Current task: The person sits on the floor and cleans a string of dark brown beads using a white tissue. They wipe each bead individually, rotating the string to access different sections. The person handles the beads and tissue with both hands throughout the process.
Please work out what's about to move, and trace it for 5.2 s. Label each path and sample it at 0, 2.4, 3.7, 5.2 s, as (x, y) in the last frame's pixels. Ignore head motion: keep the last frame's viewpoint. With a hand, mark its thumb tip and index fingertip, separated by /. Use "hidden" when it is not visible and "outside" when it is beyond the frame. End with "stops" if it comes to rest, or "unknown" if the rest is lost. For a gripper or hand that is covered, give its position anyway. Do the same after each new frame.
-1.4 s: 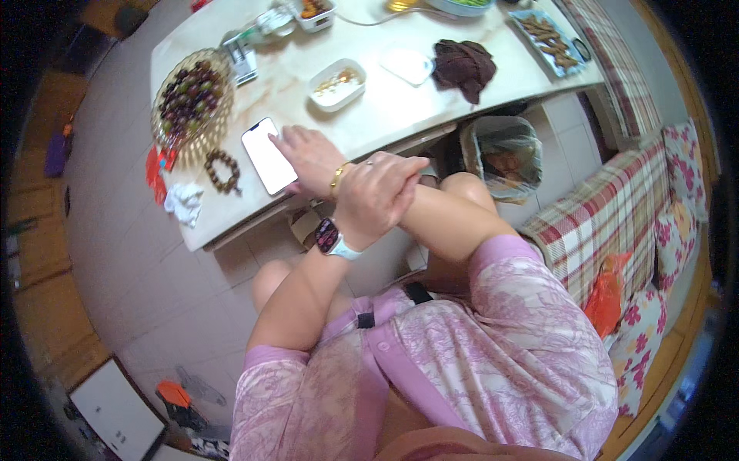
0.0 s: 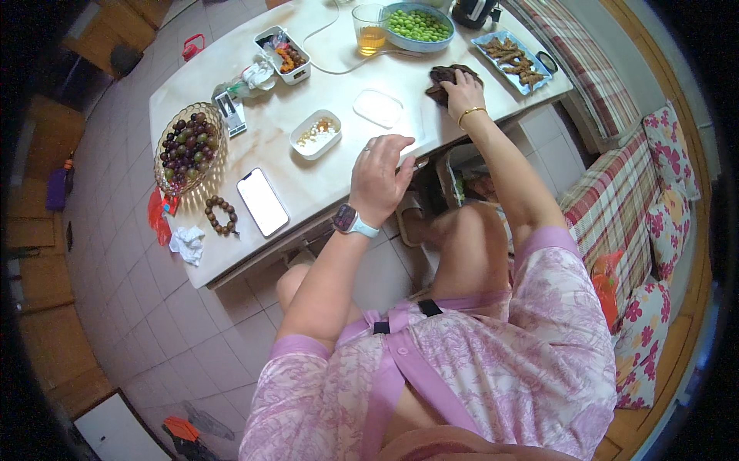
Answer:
translucent white plastic lid: (378, 107) (323, 140) (322, 144) (261, 126)
small white plastic container: (315, 135) (318, 151) (320, 152) (263, 131)
left hand: (411, 157)/(410, 143) (317, 144)/(301, 126) (322, 144)/(300, 125) (306, 133)/(300, 118)
right hand: (450, 91)/(444, 83) (328, 135)/(327, 122) (332, 157)/(321, 122) (257, 93)/(271, 89)

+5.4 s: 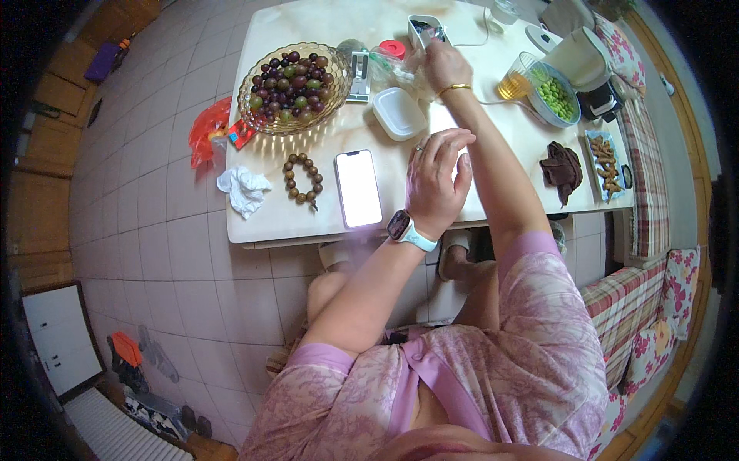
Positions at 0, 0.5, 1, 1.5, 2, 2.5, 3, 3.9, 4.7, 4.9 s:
dark brown bead string: hidden hidden hidden hidden (464, 108) (464, 108) (464, 108) (463, 107) (459, 92) (483, 76)
long white storage box: (428, 36) (443, 61) (452, 83) stops
orange bead bracelet: (444, 63) (448, 76) (460, 104) (457, 81) (454, 60) (444, 58) stops
left hand: (466, 155)/(471, 139) (465, 156)/(471, 139) (470, 158)/(475, 143) (474, 161)/(479, 145) (475, 158)/(480, 146) (477, 160)/(482, 148) (478, 160)/(483, 149) (480, 160)/(485, 150) (477, 159)/(483, 148) (475, 154)/(474, 135)
right hand: (428, 53)/(428, 54) (452, 82)/(456, 74) (466, 104)/(467, 92) (454, 103)/(459, 98) (454, 51)/(462, 53) (456, 70)/(461, 68) (463, 84)/(462, 78) (456, 83)/(455, 76) (464, 69)/(462, 59) (487, 59)/(483, 55)

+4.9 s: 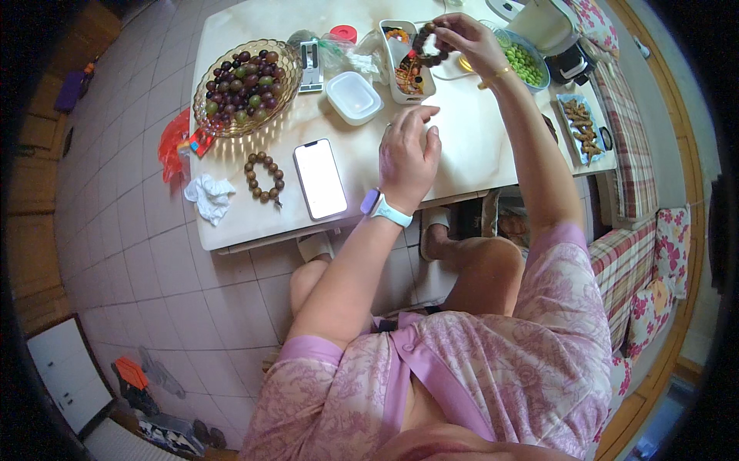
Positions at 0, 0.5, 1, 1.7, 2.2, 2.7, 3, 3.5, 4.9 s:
dark brown bead string: (431, 45) (369, 148) (154, 245) (386, 158) (472, 184) (476, 189) (470, 194) (479, 195) (457, 189)
white tissue: (209, 196) (209, 196) (204, 200) (463, 115) (454, 137) (449, 132) (438, 136) (441, 135) (442, 140)
left hand: (436, 129)/(434, 110) (395, 106)/(393, 99) (299, 131)/(286, 117) (384, 119)/(406, 124) (439, 142)/(447, 163) (430, 150)/(444, 162) (432, 149)/(436, 163) (424, 145)/(436, 160) (412, 137)/(424, 151)
right hand: (443, 31)/(439, 28) (388, 56)/(386, 55) (231, 194)/(222, 193) (473, 113)/(469, 104) (449, 138)/(442, 131) (453, 128)/(438, 125) (435, 130)/(430, 133) (433, 138)/(427, 131) (435, 143)/(426, 134)

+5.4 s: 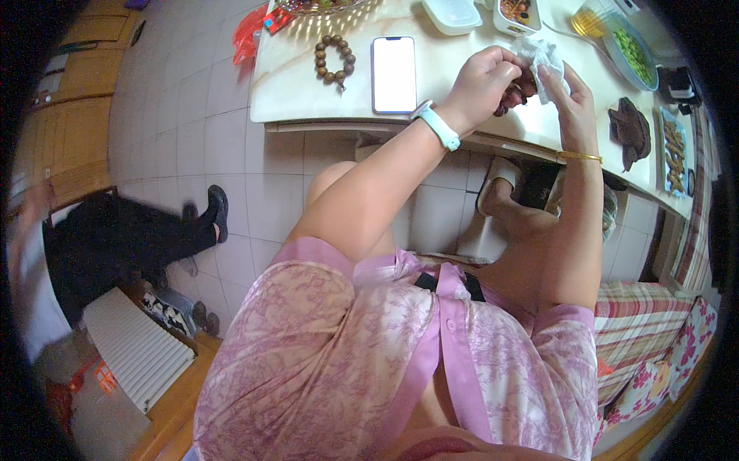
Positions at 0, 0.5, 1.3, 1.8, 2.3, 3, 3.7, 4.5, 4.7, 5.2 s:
dark brown bead string: (515, 92) (511, 94) (521, 104) (523, 106) (524, 110) (512, 83) (511, 102) (524, 95) (512, 95) (513, 92)
white tissue: (540, 63) (542, 68) (535, 72) (538, 77) (531, 78) (532, 68) (527, 85) (543, 70) (531, 74) (534, 75)
left hand: (521, 69)/(525, 76) (525, 64)/(524, 66) (529, 70)/(522, 67) (526, 70)/(524, 68) (527, 74)/(526, 68) (511, 60)/(519, 52) (520, 67)/(525, 64) (519, 66)/(527, 62) (525, 63)/(531, 56) (523, 66)/(531, 53)
right hand: (543, 68)/(535, 62) (540, 71)/(535, 59) (536, 68)/(530, 64) (536, 68)/(526, 68) (534, 68)/(525, 72) (536, 67)/(525, 69) (526, 72)/(519, 70) (537, 65)/(524, 64) stops

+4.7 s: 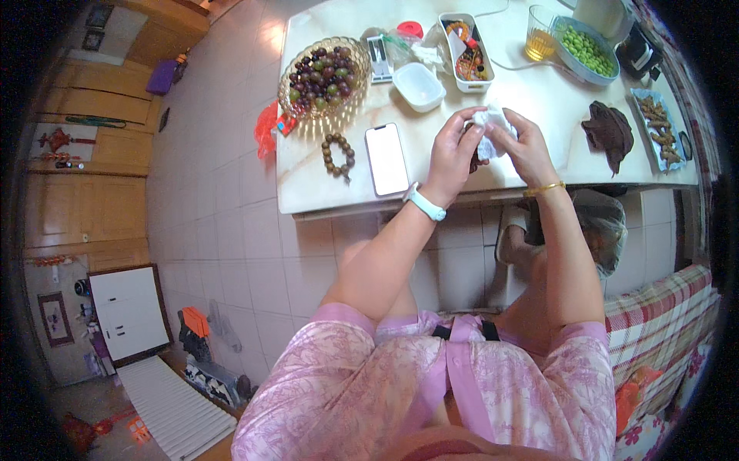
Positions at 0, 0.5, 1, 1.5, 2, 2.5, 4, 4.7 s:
dark brown bead string: (477, 156) (477, 152) (469, 140) (478, 151) (489, 154) (485, 154) (475, 145) (489, 159)
white tissue: (491, 128) (493, 128) (499, 117) (497, 119) (495, 117) (494, 119) (508, 104) (496, 124)
left hand: (478, 123)/(484, 113) (477, 126)/(484, 110) (458, 117)/(476, 108) (463, 123)/(483, 113) (484, 127)/(488, 122) (477, 124)/(485, 120) (468, 122)/(471, 122) (489, 128)/(488, 125)
right hand: (488, 126)/(483, 120) (490, 123)/(483, 120) (504, 108)/(488, 110) (494, 112)/(484, 119) (495, 113)/(487, 118) (493, 115)/(487, 117) (529, 96)/(514, 94) (490, 120)/(486, 122)

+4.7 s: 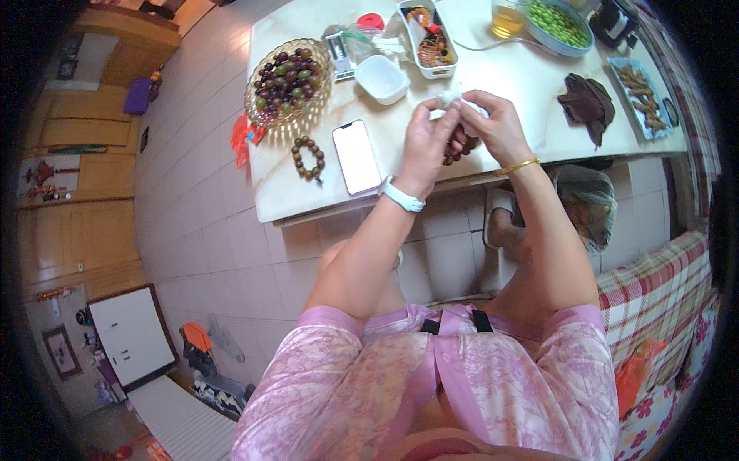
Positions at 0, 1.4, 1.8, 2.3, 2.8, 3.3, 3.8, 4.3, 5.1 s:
dark brown bead string: (458, 143) (456, 103) (470, 122) (473, 124) (471, 120) (473, 126) (477, 136) (473, 142) (470, 141)
white tissue: (463, 106) (504, 65) (477, 96) (479, 96) (481, 98) (476, 96) (476, 99) (473, 103) (470, 107)
left hand: (455, 111)/(455, 108) (464, 103)/(460, 83) (460, 97)/(461, 89) (470, 110)/(458, 88) (472, 115)/(463, 88) (463, 104)/(462, 88) (468, 107)/(471, 95) stops
right hand: (456, 103)/(452, 105) (515, 76)/(499, 75) (477, 96)/(471, 90) (482, 88)/(476, 95) (485, 87)/(477, 95) (483, 88)/(476, 96) (481, 90)/(477, 102) (473, 96)/(471, 108) (468, 102)/(469, 111)

